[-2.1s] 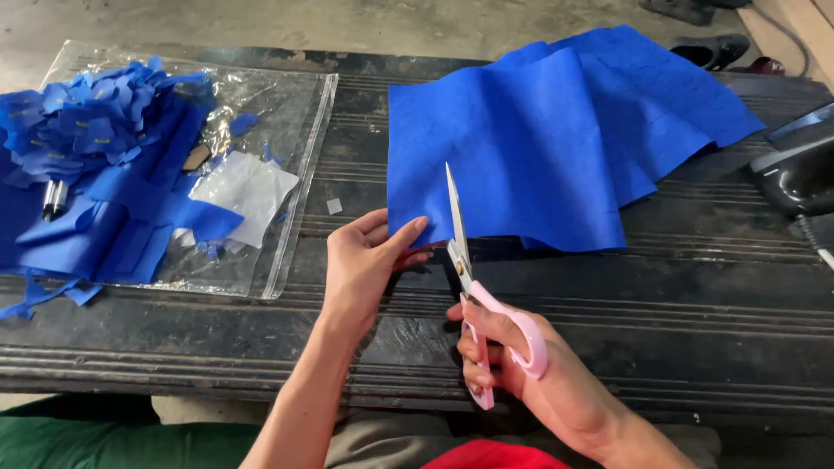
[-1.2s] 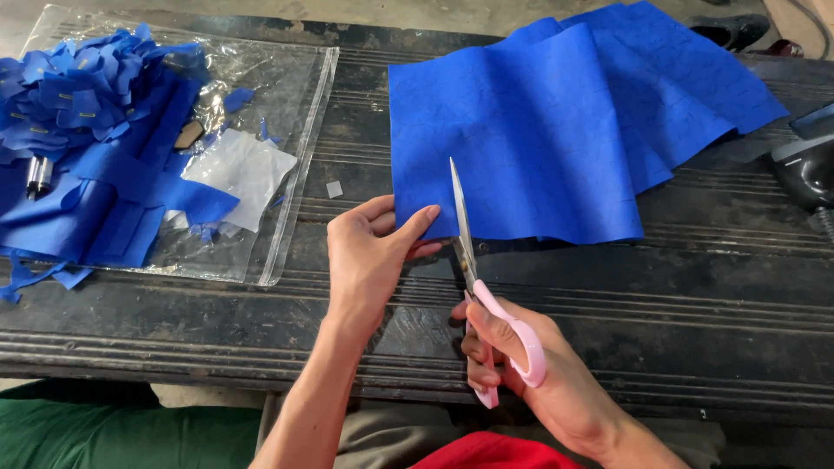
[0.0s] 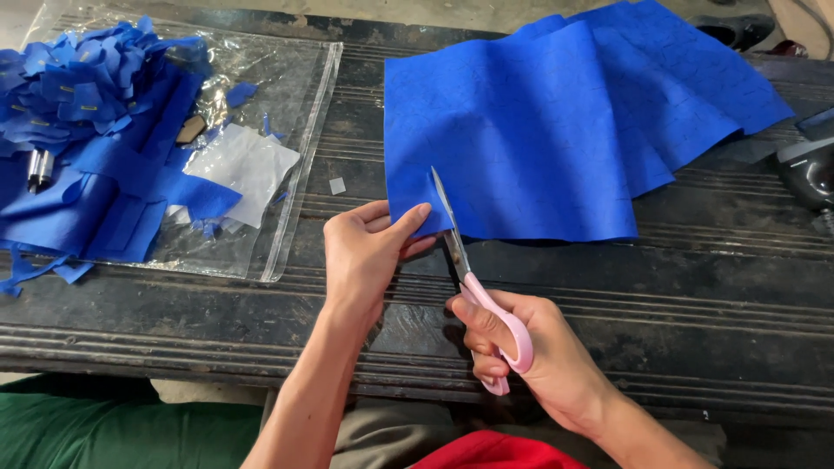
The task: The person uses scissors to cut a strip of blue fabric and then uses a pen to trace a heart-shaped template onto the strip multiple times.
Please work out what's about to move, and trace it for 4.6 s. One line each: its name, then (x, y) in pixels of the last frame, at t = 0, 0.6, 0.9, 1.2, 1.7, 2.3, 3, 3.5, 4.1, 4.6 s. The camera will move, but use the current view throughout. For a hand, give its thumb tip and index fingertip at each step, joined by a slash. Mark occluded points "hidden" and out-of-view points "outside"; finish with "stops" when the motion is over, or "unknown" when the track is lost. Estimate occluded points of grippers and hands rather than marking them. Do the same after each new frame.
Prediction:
pink-handled scissors: (467, 278) (467, 260) (471, 261) (474, 263) (477, 269) (478, 271) (478, 274) (480, 274) (476, 280) (473, 281)
large blue fabric sheet: (564, 124) (564, 125) (564, 124) (563, 123) (561, 127) (559, 129) (555, 129) (554, 129) (546, 129) (542, 132)
left hand: (429, 205)/(423, 204) (429, 196)/(427, 198) (434, 201)/(430, 204) (440, 210)/(440, 214) (441, 209)/(442, 217) (433, 192)/(418, 203) (428, 187)/(420, 208) (425, 180)/(415, 210) (413, 169)/(408, 200) (414, 181)/(411, 193)
right hand: (453, 305)/(469, 325) (454, 286)/(476, 308) (463, 280)/(448, 297) (467, 281)/(450, 298) (458, 295)/(475, 321) (465, 297)/(468, 319) (463, 303)/(463, 320) (465, 304)/(471, 328) (460, 316)/(462, 330) (457, 310)/(472, 336)

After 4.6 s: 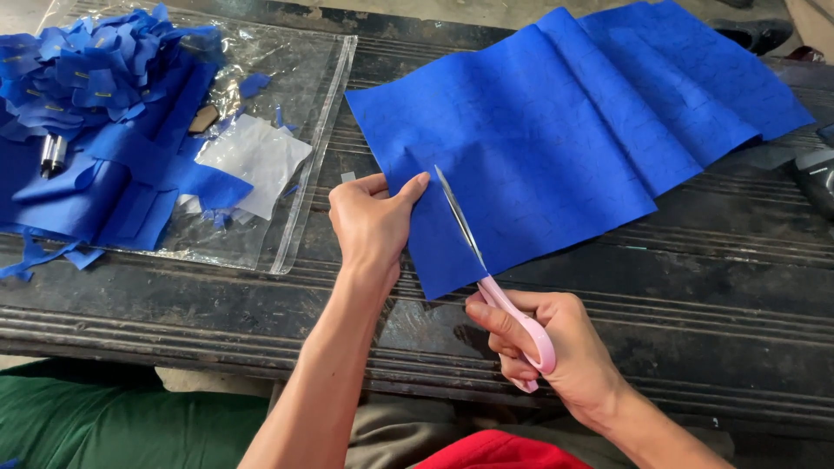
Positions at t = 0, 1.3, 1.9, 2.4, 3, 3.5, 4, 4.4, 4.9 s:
left hand: (428, 176)/(424, 187) (412, 180)/(409, 186) (403, 181)/(399, 207) (406, 186)/(404, 186) (398, 188)/(404, 190) (400, 190)/(407, 195) (396, 185)/(398, 201) (397, 185)/(404, 198) (397, 185)/(400, 210)
right hand: (468, 307)/(482, 333) (473, 306)/(486, 328) (473, 313)/(476, 319) (482, 303)/(476, 312) (482, 308)/(481, 313) (471, 318)/(477, 320) (472, 319)/(472, 323) (471, 320)/(475, 325) (467, 316)/(482, 335)

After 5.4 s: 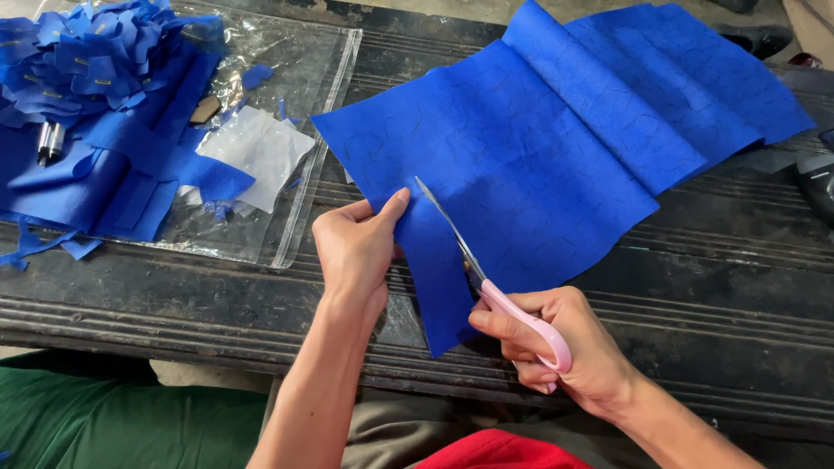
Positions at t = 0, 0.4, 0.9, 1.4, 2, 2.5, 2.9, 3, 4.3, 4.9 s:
pink-handled scissors: (483, 283) (483, 281) (479, 278) (481, 281) (479, 283) (479, 275) (479, 277) (479, 275) (479, 259) (477, 251)
left hand: (409, 190)/(411, 213) (412, 189)/(413, 213) (418, 195)/(415, 210) (417, 194)/(418, 205) (404, 192)/(380, 226) (403, 199)/(398, 215) (400, 194)/(398, 201) (403, 198)/(397, 209) (403, 193)/(388, 195) (406, 176)/(390, 176)
right hand: (473, 315)/(483, 335) (471, 312)/(513, 331) (468, 307)/(514, 326) (466, 312)/(499, 333) (469, 314)/(477, 335) (471, 305)/(495, 323) (471, 307)/(497, 325) (471, 303)/(506, 321) (477, 293)/(480, 302) (473, 286)/(480, 297)

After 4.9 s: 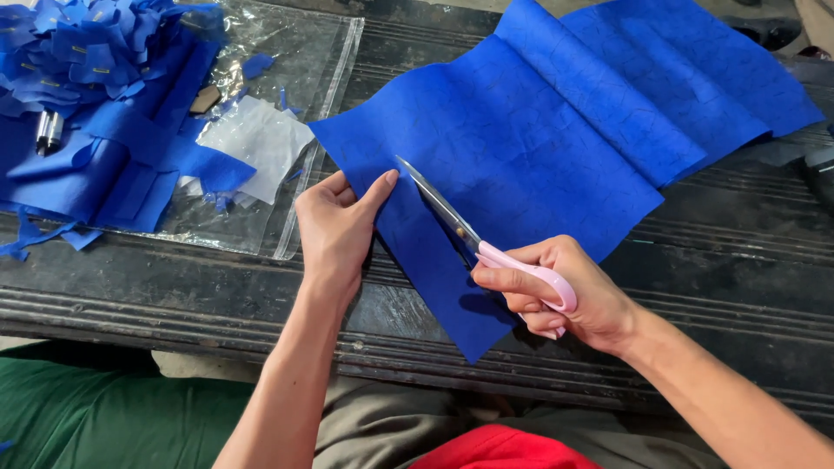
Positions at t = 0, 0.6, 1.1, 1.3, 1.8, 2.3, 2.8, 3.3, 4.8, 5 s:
pink-handled scissors: (480, 246) (480, 248) (474, 241) (475, 241) (476, 244) (471, 242) (466, 237) (464, 235) (447, 215) (445, 214)
left hand: (407, 170)/(391, 170) (402, 172)/(385, 169) (403, 178)/(383, 172) (401, 181)/(379, 174) (394, 164)/(386, 172) (392, 172)/(383, 178) (396, 172)/(382, 179) (410, 179)/(390, 184) (404, 196)/(381, 199) (403, 196)/(380, 198)
right hand: (475, 281)/(482, 292) (475, 284)/(486, 293) (472, 273)/(482, 290) (471, 273)/(480, 288) (476, 278)/(482, 289) (471, 278)/(474, 284) (465, 269)/(480, 286) (467, 265)/(486, 285) (443, 237)/(479, 263) (443, 242)/(474, 263)

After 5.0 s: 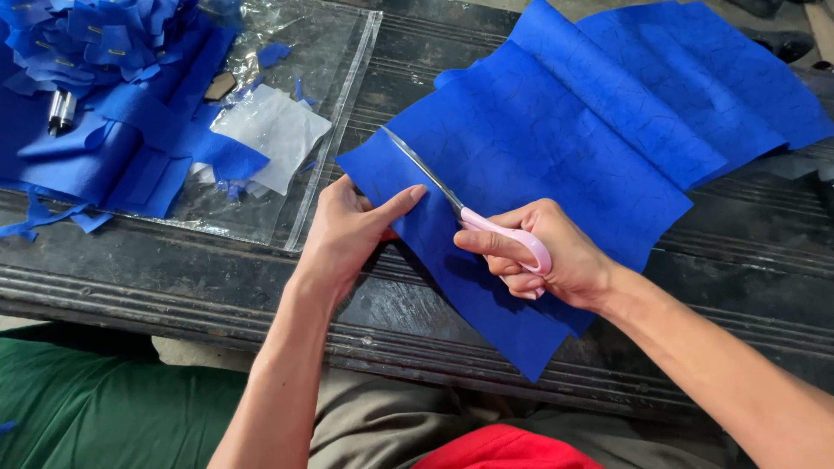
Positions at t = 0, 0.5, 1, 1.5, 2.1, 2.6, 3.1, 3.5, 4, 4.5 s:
pink-handled scissors: (463, 212) (458, 204) (557, 158) (555, 172) (551, 167) (559, 179) (561, 169) stops
large blue fabric sheet: (588, 142) (593, 141) (608, 128) stops
blue fabric strip: hidden (455, 271) (434, 247) (458, 256) (470, 269) (474, 272) (465, 267) (487, 275) (536, 280) (538, 277)
left hand: (419, 193)/(395, 193) (428, 200)/(399, 192) (400, 179)/(402, 178) (409, 184)/(414, 178) (415, 183)/(410, 179) (415, 189)/(388, 167) (408, 193)/(373, 168) (444, 206)/(382, 164) (413, 228)/(399, 220) (399, 222)/(369, 214)
right hand: (459, 241)/(488, 263) (452, 236)/(474, 256) (546, 225)/(566, 185) (562, 247)/(575, 167) (582, 227)/(589, 169) (586, 232)/(565, 217) (538, 251)/(521, 225) (478, 276)/(495, 205) (540, 263)/(528, 246) (458, 263)/(446, 243)

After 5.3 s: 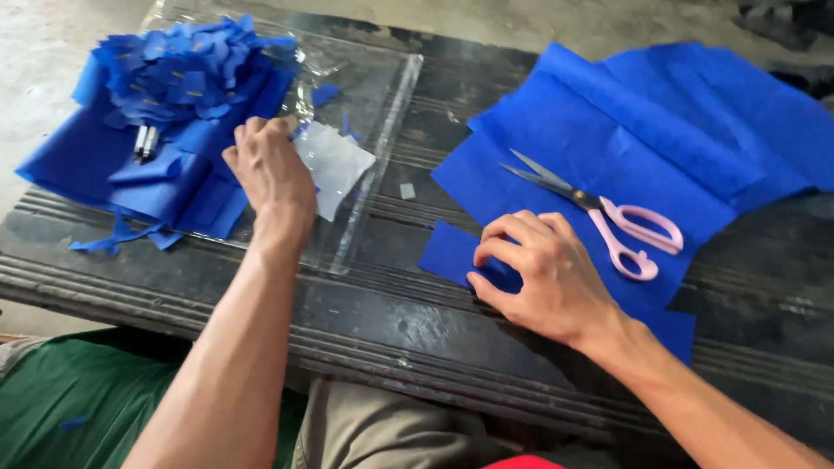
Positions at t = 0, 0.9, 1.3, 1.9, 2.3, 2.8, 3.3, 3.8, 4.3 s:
small brown cardboard template: (285, 125) (449, 171) (498, 224) (454, 241) (452, 243) (451, 245) (453, 245) stops
left hand: (289, 153)/(289, 137) (440, 196)/(440, 142) (450, 250)/(446, 221) (446, 263)/(438, 242) (448, 262)/(432, 243) (447, 263)/(431, 248) (445, 262)/(432, 251) (446, 263)/(427, 247) (444, 264)/(434, 262)
right hand: (469, 276)/(485, 268) (505, 203)/(495, 184) (513, 224)/(511, 206) (471, 241)/(469, 226) (459, 253)/(460, 231) (454, 255)/(456, 231) (457, 256)/(460, 231) (460, 247)/(468, 243) (458, 258)/(460, 232)

